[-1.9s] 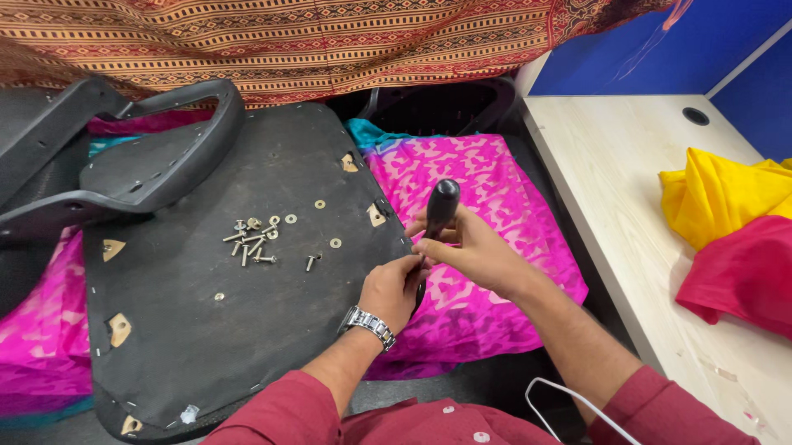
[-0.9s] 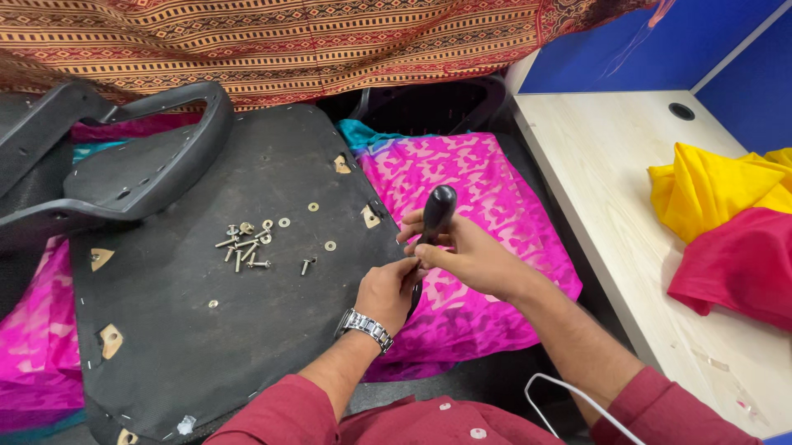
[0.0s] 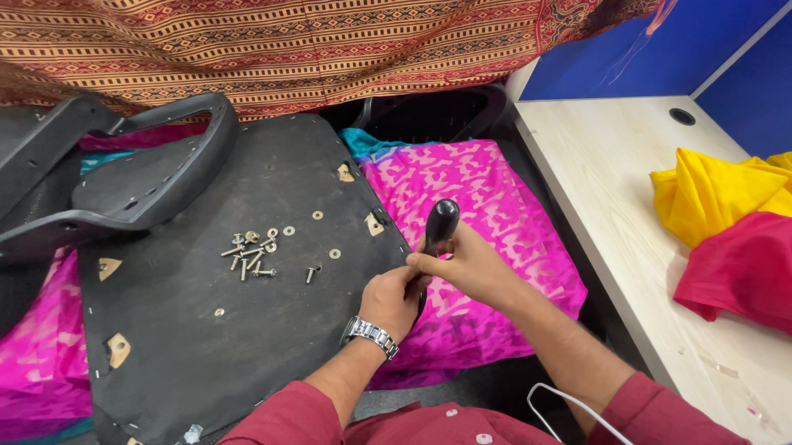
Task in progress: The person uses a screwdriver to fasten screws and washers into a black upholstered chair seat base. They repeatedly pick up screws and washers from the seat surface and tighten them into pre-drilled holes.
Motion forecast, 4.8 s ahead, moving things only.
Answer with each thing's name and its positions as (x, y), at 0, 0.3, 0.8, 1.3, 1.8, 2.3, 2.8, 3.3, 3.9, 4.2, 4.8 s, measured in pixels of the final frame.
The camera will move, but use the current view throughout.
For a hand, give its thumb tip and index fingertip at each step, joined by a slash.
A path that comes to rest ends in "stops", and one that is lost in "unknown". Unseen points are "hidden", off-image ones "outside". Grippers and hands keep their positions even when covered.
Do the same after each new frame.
black-handled screwdriver: (437, 235) (444, 233) (425, 224) (436, 231) (432, 225) (442, 230) (444, 229) (445, 233) (443, 231) (438, 241) (440, 228)

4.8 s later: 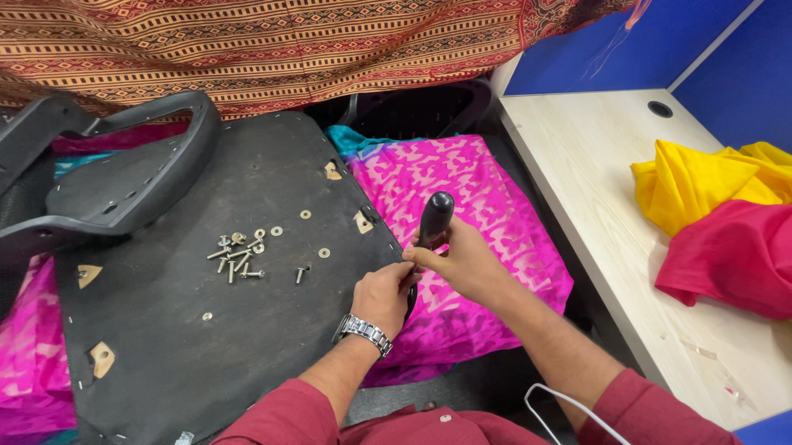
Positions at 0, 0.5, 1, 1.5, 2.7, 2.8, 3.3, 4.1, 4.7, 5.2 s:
black-handled screwdriver: (432, 227) (437, 232) (441, 231) (431, 231) (381, 278) (376, 283) (374, 274) stops
left hand: (417, 274)/(418, 268) (416, 275)/(417, 263) (416, 275)/(415, 266) (416, 274)/(418, 265) (344, 289)/(352, 284) (326, 287)/(333, 282) (232, 275)/(227, 260) (251, 275)/(245, 268) (248, 274)/(244, 273) (240, 267)/(238, 262)
right hand: (408, 255)/(416, 243) (412, 255)/(419, 244) (411, 256)/(422, 248) (415, 258)/(415, 243) (366, 289)/(370, 289) (360, 290)/(363, 290) (358, 276)/(362, 283) stops

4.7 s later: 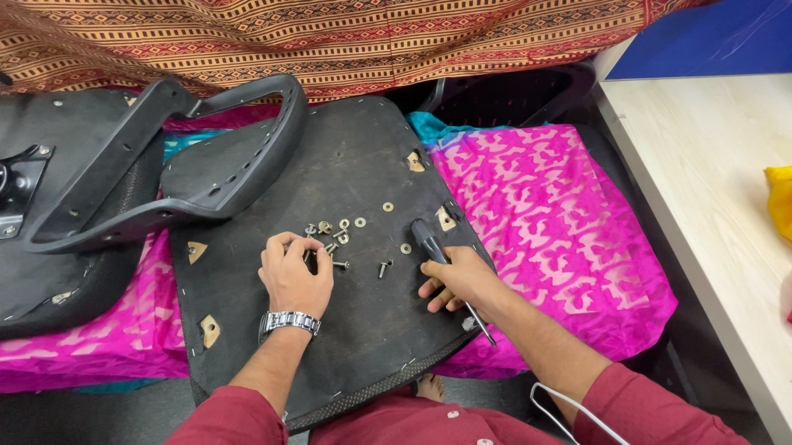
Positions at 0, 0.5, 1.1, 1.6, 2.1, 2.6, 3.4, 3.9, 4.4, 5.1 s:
black-handled screwdriver: (442, 262) (441, 258) (442, 253) (450, 218) (462, 111) (446, 101) (441, 101) (444, 104) (424, 109) (421, 99)
silver screw: (309, 253) (310, 243) (365, 219) (410, 169) (406, 162) (405, 160) (400, 161) (402, 162) hidden hidden
left hand: (324, 252)/(320, 250) (318, 244)/(315, 240) (383, 217)/(375, 215) (411, 172)/(407, 163) (405, 160)/(406, 151) stops
right hand: (427, 265)/(428, 269) (427, 264)/(428, 269) (425, 254)/(428, 261) (437, 208)/(432, 208) (447, 116)/(445, 112) (429, 108)/(431, 101) (424, 109)/(427, 104) (424, 113)/(428, 109) (411, 126)/(415, 107) (403, 120)/(408, 105)

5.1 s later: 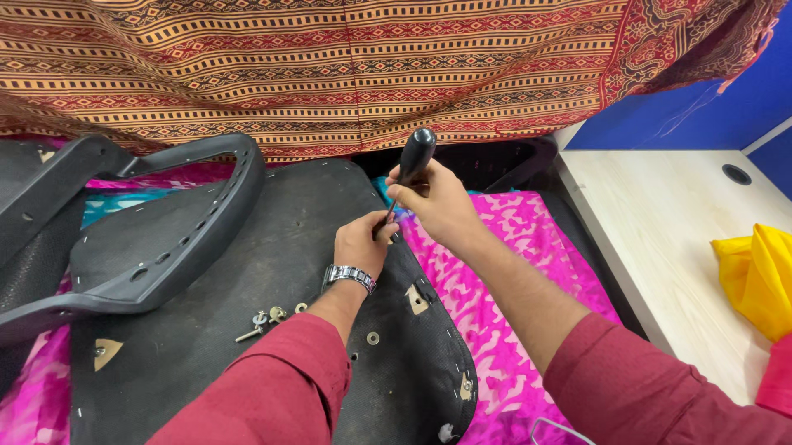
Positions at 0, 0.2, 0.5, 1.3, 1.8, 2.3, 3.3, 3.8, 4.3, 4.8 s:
black-handled screwdriver: (408, 168) (416, 168) (407, 168) (410, 166) (406, 175) (414, 176) (407, 175) (411, 178) (404, 182) (409, 186)
right hand: (389, 190)/(394, 173) (392, 186)/(397, 168) (387, 188)/(395, 173) (393, 188)/(394, 169) (391, 194)/(397, 175) (389, 196)/(391, 180) (391, 197)/(394, 180) (386, 199)/(389, 182) (382, 202)/(385, 193) (388, 206)/(393, 184)

